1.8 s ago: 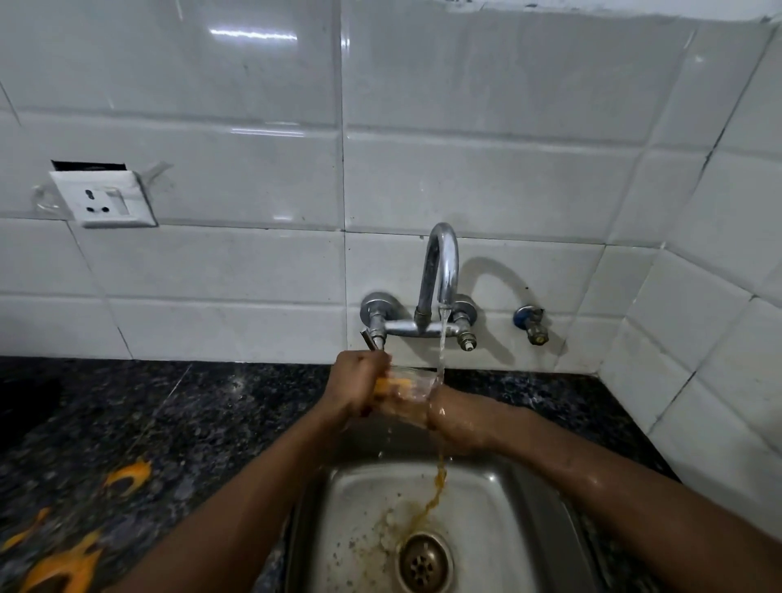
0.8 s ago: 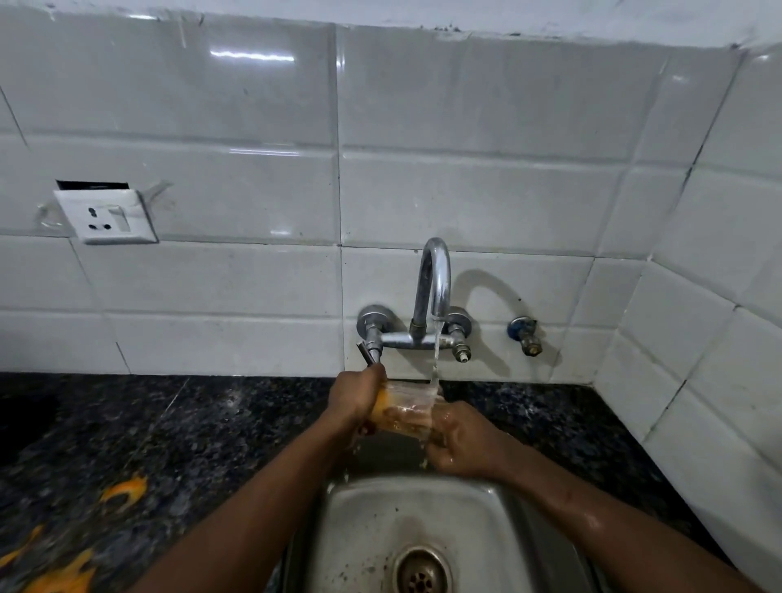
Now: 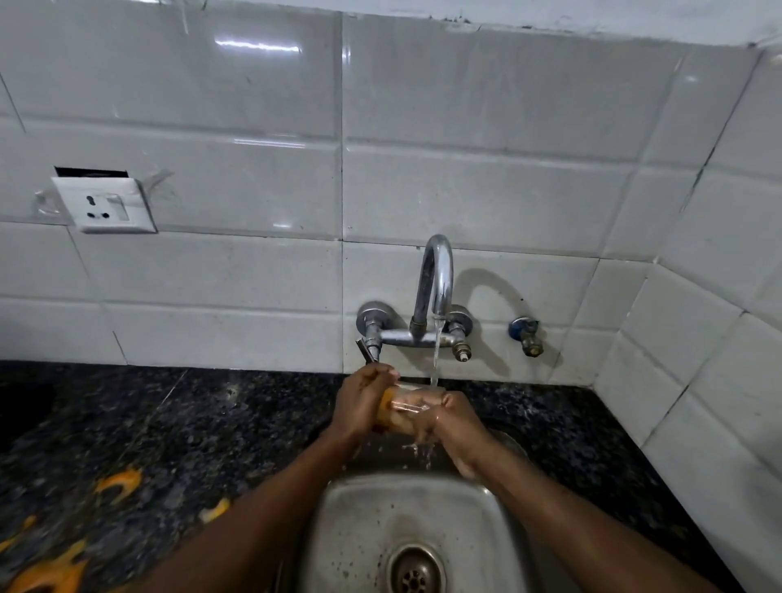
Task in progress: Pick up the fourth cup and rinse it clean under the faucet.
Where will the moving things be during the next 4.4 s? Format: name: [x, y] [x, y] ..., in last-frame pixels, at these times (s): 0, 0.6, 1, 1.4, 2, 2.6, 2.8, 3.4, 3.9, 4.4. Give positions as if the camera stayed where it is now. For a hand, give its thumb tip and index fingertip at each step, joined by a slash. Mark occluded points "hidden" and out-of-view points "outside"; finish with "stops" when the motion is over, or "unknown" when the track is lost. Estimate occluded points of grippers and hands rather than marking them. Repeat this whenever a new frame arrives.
clear drinking glass: [404, 410] [407, 404] [405, 401] [401, 409] [410, 406] [398, 415] [398, 408] [402, 412] [421, 434] [392, 411]
left hand: [391, 372]/[398, 383] [387, 371]/[394, 393] [385, 363]/[392, 386] [386, 380]/[395, 398] [395, 372]/[399, 387] [388, 374]/[389, 395] [382, 370]/[389, 392] [391, 378]/[406, 393] [417, 369]/[408, 387] [371, 393]/[392, 407]
right hand: [407, 430]/[394, 406] [397, 436]/[388, 413] [402, 418]/[394, 412] [418, 367]/[416, 398] [423, 367]/[414, 397] [411, 380]/[401, 406] [409, 367]/[401, 395] [409, 371]/[412, 397] [421, 399]/[409, 412] [391, 383]/[388, 398]

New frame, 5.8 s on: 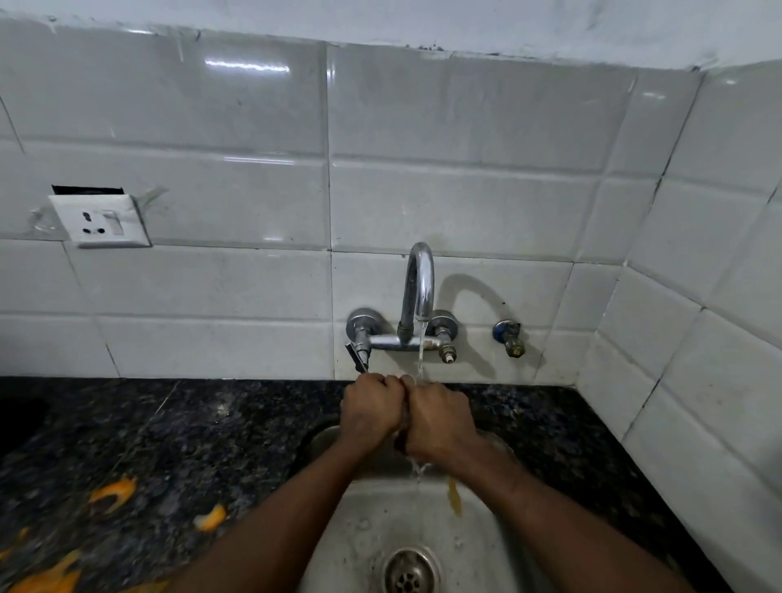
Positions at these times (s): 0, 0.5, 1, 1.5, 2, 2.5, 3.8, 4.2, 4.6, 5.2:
clear drinking glass: [404, 416] [413, 412] [419, 398] [409, 392] [404, 395] [408, 396] [418, 400] [415, 401] [411, 391] [405, 381]
left hand: [387, 372]/[390, 395] [411, 365]/[405, 390] [384, 363]/[415, 395] [393, 367]/[396, 370] [390, 364]/[400, 381] [406, 361]/[409, 367] [429, 365]/[422, 384] [380, 361]/[421, 388] [389, 357]/[398, 382] [397, 353]/[395, 358]
right hand: [397, 440]/[400, 387] [392, 431]/[404, 382] [389, 389]/[423, 348] [420, 355]/[414, 368] [405, 418]/[413, 388] [408, 430]/[404, 388] [399, 439]/[415, 355] [388, 397]/[424, 353] [410, 357]/[414, 368] [422, 347]/[408, 368]

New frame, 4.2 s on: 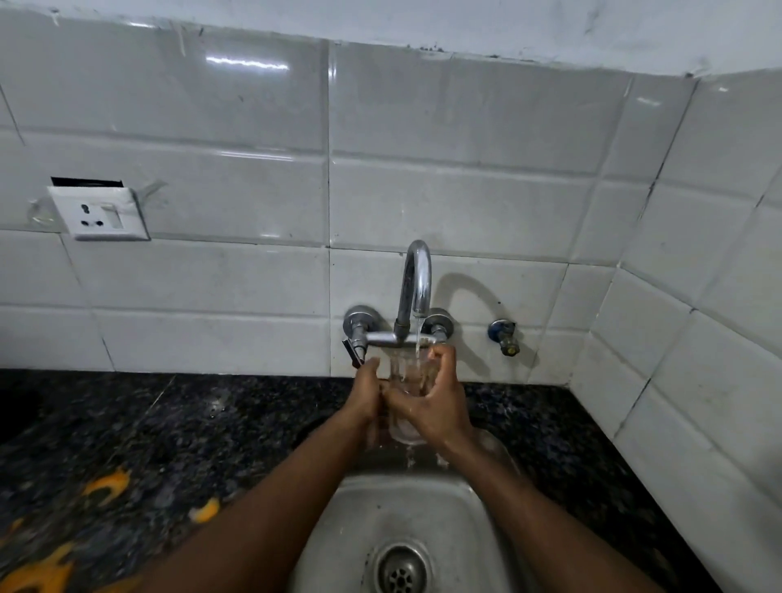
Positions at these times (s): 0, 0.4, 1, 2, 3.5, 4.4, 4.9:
clear drinking glass: [411, 396] [408, 387] [401, 376] [409, 413] [396, 403] [397, 391] [393, 401]
left hand: [377, 357]/[417, 384] [386, 353]/[394, 378] [394, 348]/[392, 354] [419, 350]/[410, 356] [380, 376]/[399, 390] [362, 357]/[373, 361] [349, 376]/[357, 376]
right hand: [384, 392]/[420, 350] [407, 353]/[410, 364] [418, 343]/[404, 364] [417, 390]/[392, 406] [386, 381]/[387, 390] [387, 430]/[359, 390] [370, 384]/[388, 400]

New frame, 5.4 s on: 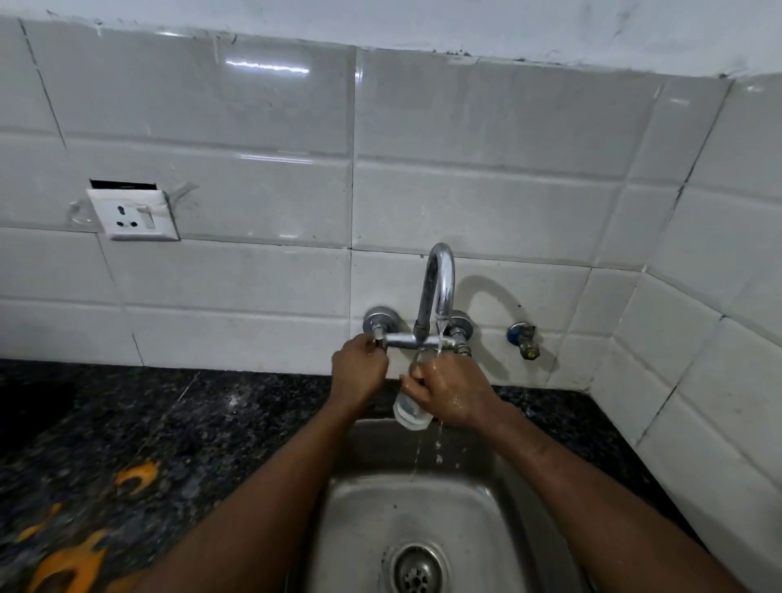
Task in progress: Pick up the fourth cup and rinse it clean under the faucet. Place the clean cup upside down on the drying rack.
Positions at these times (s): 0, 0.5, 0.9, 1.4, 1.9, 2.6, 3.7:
clear drinking glass: [418, 391] [424, 407] [413, 422] [422, 411] [333, 415] [75, 388] outside
left hand: [375, 349]/[378, 355] [409, 362]/[402, 389] [425, 376]/[394, 385] [444, 351]/[419, 377] [283, 404]/[284, 415] outside outside
right hand: [402, 369]/[422, 391] [431, 388]/[417, 399] [407, 436]/[415, 400] [396, 426]/[418, 396] [317, 425]/[333, 394] [49, 408]/[84, 368] outside

